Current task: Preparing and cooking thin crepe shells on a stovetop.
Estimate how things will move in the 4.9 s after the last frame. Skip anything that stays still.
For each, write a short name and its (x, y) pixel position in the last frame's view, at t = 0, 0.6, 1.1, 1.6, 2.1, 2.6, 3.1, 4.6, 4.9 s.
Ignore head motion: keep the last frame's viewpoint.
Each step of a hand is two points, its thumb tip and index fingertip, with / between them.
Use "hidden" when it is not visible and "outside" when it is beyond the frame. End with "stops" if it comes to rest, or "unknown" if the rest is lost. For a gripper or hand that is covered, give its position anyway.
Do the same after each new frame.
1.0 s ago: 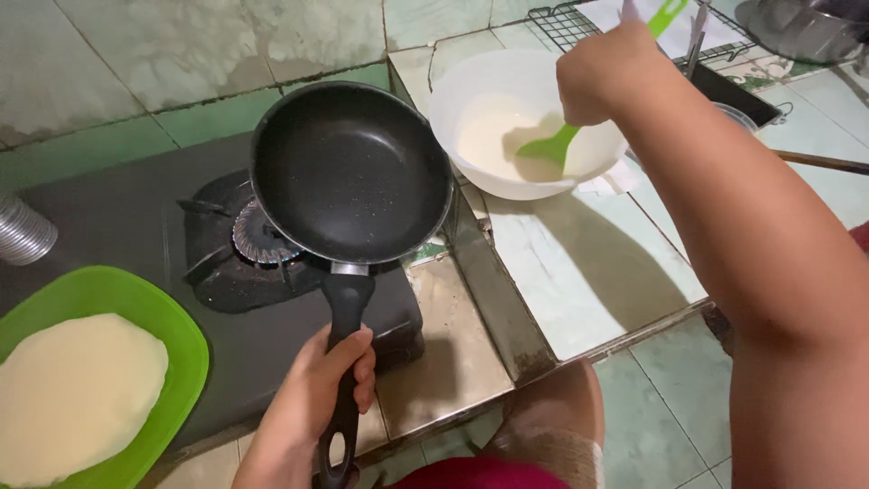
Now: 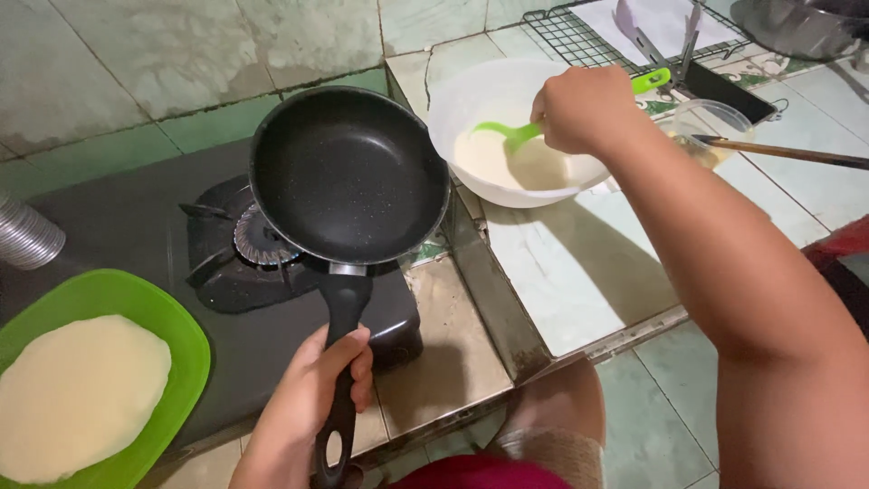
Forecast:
black frying pan: (350, 186) (331, 136) (340, 143) (325, 154) (318, 160) (327, 181) (336, 197) (336, 187) (342, 190)
green plastic ladle: (543, 125) (576, 85) (598, 128) (572, 125) (575, 118) (581, 70) (576, 76) (576, 97) (584, 83)
left hand: (363, 332)/(358, 356) (356, 275)/(351, 301) (360, 280)/(354, 302) (342, 291)/(338, 317) (332, 303)/(327, 332) (320, 315)/(313, 339) (327, 328)/(315, 358) (312, 311)/(317, 328) (315, 321)/(318, 339)
right hand: (557, 128)/(542, 124) (594, 86)/(573, 84) (609, 131)/(599, 131) (575, 141)/(571, 126) (583, 129)/(577, 114) (584, 75)/(581, 63) (579, 82)/(577, 71) (579, 105)/(580, 99) (587, 93)/(587, 86)

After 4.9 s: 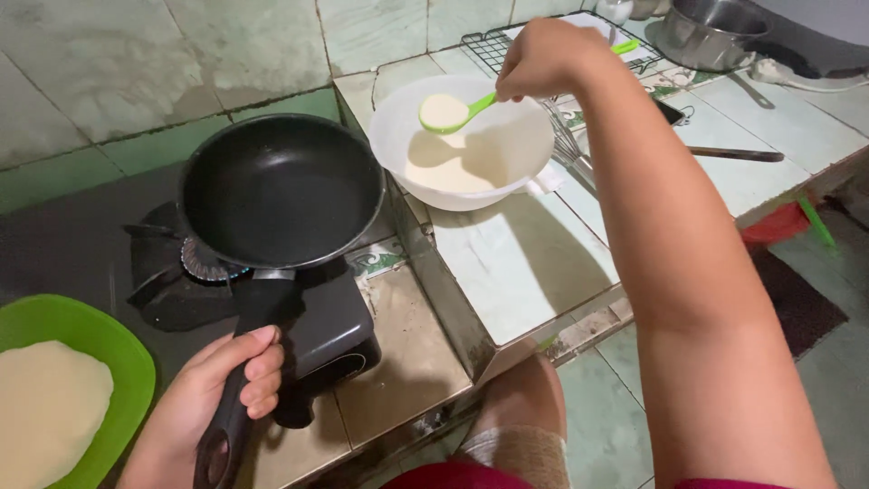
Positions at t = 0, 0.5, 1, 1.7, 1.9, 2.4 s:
black frying pan: (281, 201) (287, 209) (264, 220) (185, 219) (177, 211) (181, 199)
green plastic ladle: (505, 92) (479, 82) (341, 129) (254, 138) (266, 145) (287, 137)
left hand: (261, 331)/(265, 348) (271, 335)/(260, 372) (255, 351)/(244, 382) (197, 375)/(194, 397) (185, 356)/(168, 396) (169, 322)/(146, 363)
right hand: (508, 101)/(509, 94) (479, 92)/(482, 85) (343, 136)/(344, 124) (263, 141)/(256, 137) (269, 147)/(261, 144) (304, 148)/(288, 146)

